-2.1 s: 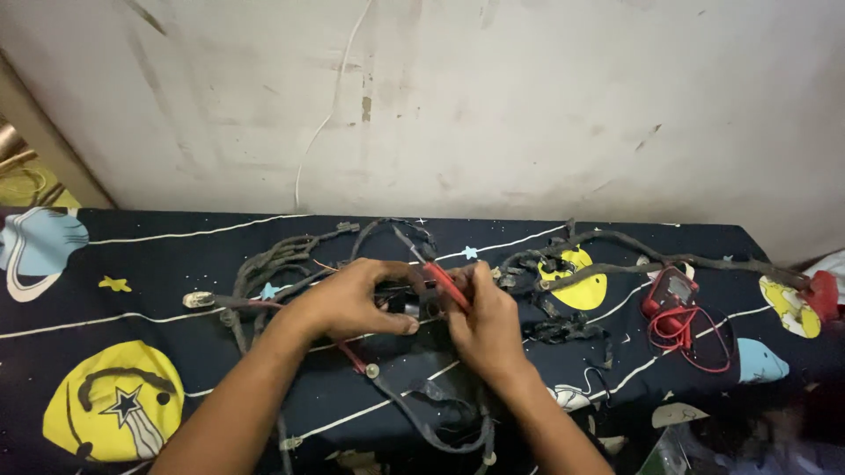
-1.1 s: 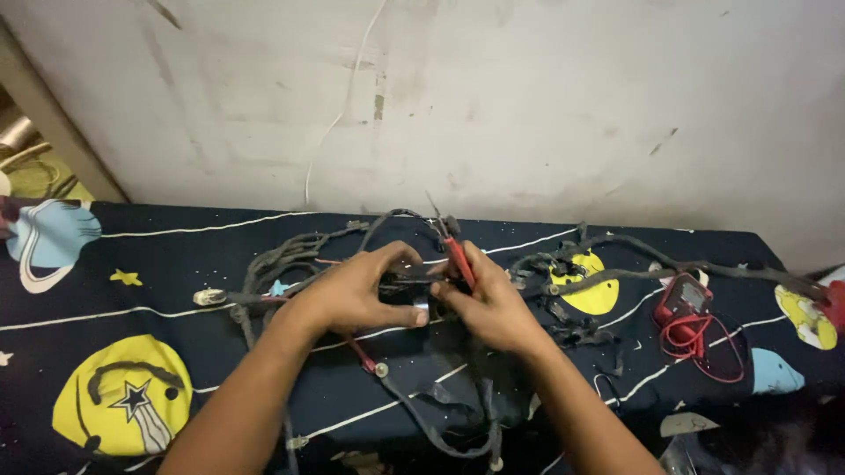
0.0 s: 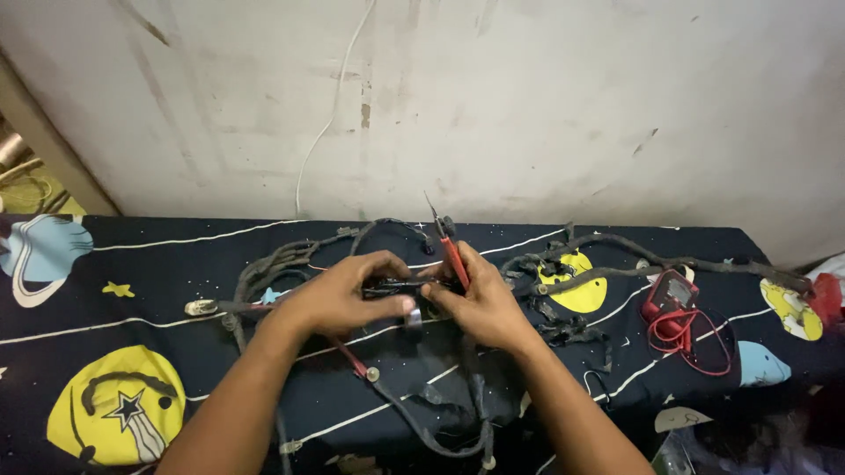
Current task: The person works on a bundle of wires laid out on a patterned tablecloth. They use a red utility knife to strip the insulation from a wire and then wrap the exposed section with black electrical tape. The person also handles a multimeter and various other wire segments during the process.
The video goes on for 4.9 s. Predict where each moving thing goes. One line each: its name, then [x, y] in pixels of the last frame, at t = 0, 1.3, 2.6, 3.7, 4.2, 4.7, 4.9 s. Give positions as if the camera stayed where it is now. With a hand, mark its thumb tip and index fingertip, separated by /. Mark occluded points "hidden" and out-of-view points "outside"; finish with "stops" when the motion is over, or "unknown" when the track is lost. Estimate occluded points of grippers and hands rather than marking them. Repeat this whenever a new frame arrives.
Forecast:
red utility knife: [454, 260] [458, 292] [442, 295] [452, 304] [437, 307] [458, 287] [462, 291]
black wiring harness: [412, 284] [412, 288] [410, 289] [411, 289] [411, 290] [425, 295] [427, 298]
left hand: [411, 307]/[407, 278] [394, 288]/[408, 287] [394, 282]/[408, 288] [395, 310]/[402, 301] [404, 311]/[395, 323] [420, 331]/[406, 297] [419, 340]/[410, 303]
right hand: [424, 291]/[444, 277] [472, 316]/[468, 284] [476, 308]/[452, 287] [450, 325]/[452, 315] [437, 334]/[440, 322] [440, 313]/[445, 292] [449, 312]/[446, 297]

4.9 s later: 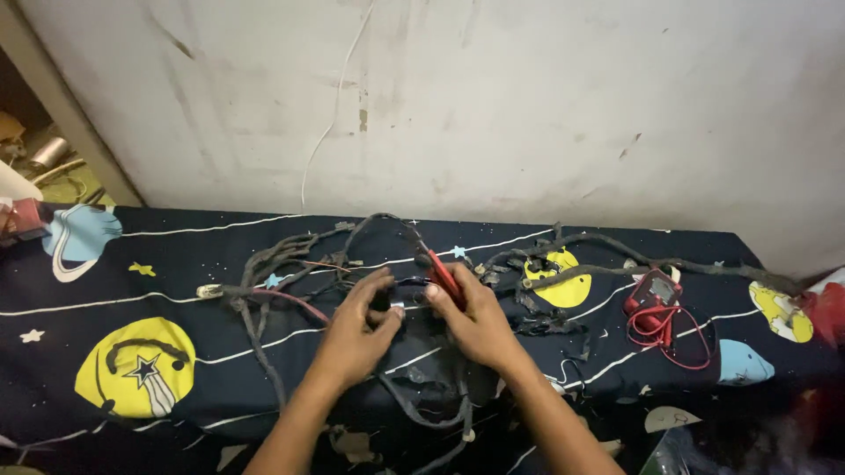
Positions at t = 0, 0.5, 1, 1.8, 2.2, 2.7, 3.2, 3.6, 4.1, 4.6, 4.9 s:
left hand: [401, 316]/[396, 284] [403, 311]/[385, 270] [400, 310]/[386, 301] [403, 319]/[388, 318] [401, 300]/[394, 310] [400, 309]/[398, 331] stops
right hand: [429, 292]/[429, 280] [430, 285]/[434, 285] [436, 290]/[436, 288] [435, 286]/[435, 278] [434, 289]/[448, 288] [430, 293]/[429, 287] [430, 293]/[409, 272] [430, 293]/[404, 270] [450, 309]/[403, 270] [445, 307]/[404, 272] [452, 316]/[402, 273]

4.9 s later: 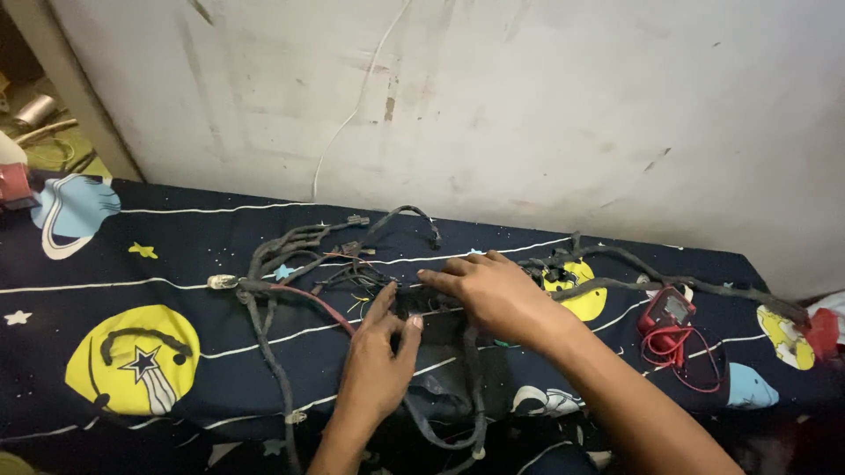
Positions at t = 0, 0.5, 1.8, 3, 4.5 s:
red utility knife: hidden hidden [464, 254] [479, 242] [483, 244]
black electrical tape roll: [407, 311] [406, 311] [407, 318] [416, 240] [407, 235]
black wiring harness: [415, 288] [413, 287] [431, 281] [431, 281] [422, 277]
left hand: [417, 321]/[411, 343] [417, 320]/[397, 352] [422, 325]/[417, 333] [418, 259]/[415, 249] [395, 249]/[403, 243]
right hand: [469, 324]/[420, 275] [467, 294]/[420, 272] [466, 264]/[458, 247] [482, 255]/[477, 232] [441, 272]/[444, 255]

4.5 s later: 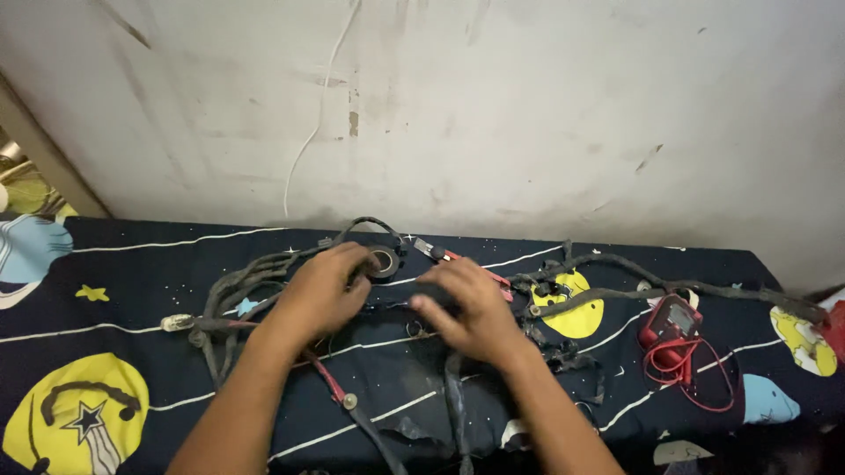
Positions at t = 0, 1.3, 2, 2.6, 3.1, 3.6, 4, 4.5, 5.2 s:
black wiring harness: [399, 305] [397, 292] [397, 291] [399, 292] [401, 294] [400, 293] [401, 292] stops
left hand: [364, 279]/[374, 270] [378, 314]/[390, 292] [381, 280]/[385, 287] [385, 293]/[386, 302] [387, 299]/[389, 300] [388, 308]/[386, 298] [388, 309]/[381, 297] [388, 310]/[384, 293] [377, 306]/[380, 271]

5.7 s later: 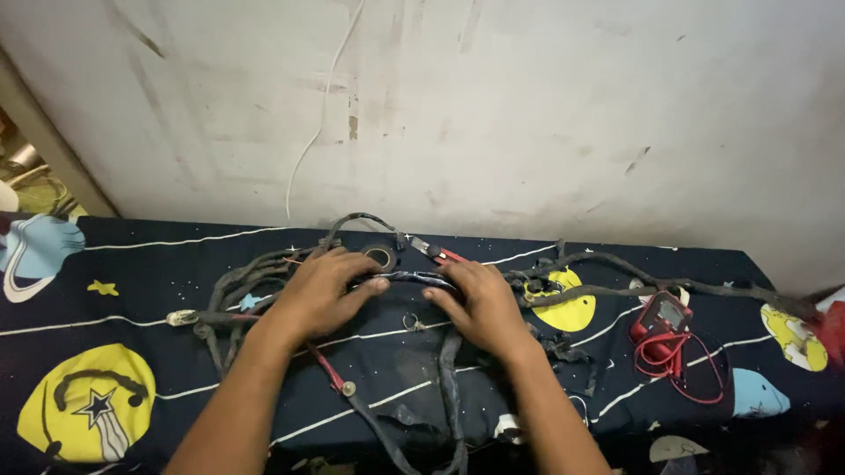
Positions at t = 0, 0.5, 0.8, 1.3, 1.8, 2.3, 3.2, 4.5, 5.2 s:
red utility knife: [454, 259] [454, 259] [454, 259] [454, 259] [454, 259] [459, 264] [472, 261] [491, 262] [496, 265]
black wiring harness: [407, 276] [412, 279] [410, 285] [411, 291] [415, 292] [416, 295] [434, 302] [419, 304] [394, 299]
left hand: [383, 283]/[381, 277] [382, 288]/[386, 280] [380, 296]/[384, 285] [383, 313]/[383, 294] [385, 305]/[387, 282] [395, 312]/[395, 282] [423, 301]/[425, 291] [363, 255]/[353, 246] [305, 289]/[307, 275]
right hand: [427, 292]/[436, 274] [430, 293]/[449, 298] [430, 295]/[432, 288] [456, 268]/[444, 273] [455, 276]/[448, 269] [483, 264]/[485, 258] [494, 262]/[490, 253] [500, 263]/[516, 257] [428, 301]/[442, 287]

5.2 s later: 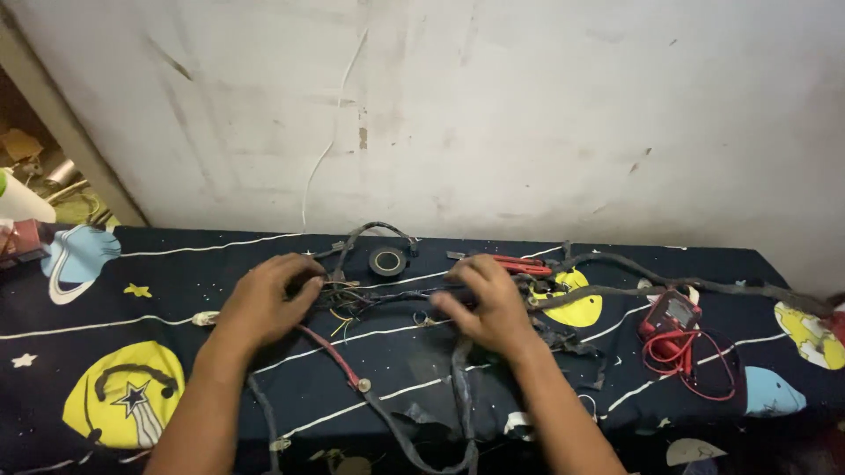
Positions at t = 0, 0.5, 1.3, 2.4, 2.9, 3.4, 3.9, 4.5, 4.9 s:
black wiring harness: [404, 296] [403, 283] [414, 259] [404, 283] [405, 284] [410, 288] [410, 290] [417, 294] [450, 304]
left hand: [321, 287]/[323, 274] [294, 261]/[300, 246] [230, 256]/[231, 252] [224, 243]/[220, 275] [206, 231]/[218, 254] [277, 241]/[256, 248] [301, 268]/[285, 258] [363, 287]/[361, 277] [443, 330]/[449, 292]
right hand: [436, 296]/[448, 283] [429, 297]/[424, 279] [442, 275]/[443, 259] [435, 293]/[439, 282] [436, 292]/[442, 285] [434, 299]/[432, 287] [432, 302]/[429, 291] [445, 288]/[449, 285] [532, 235]/[517, 253]

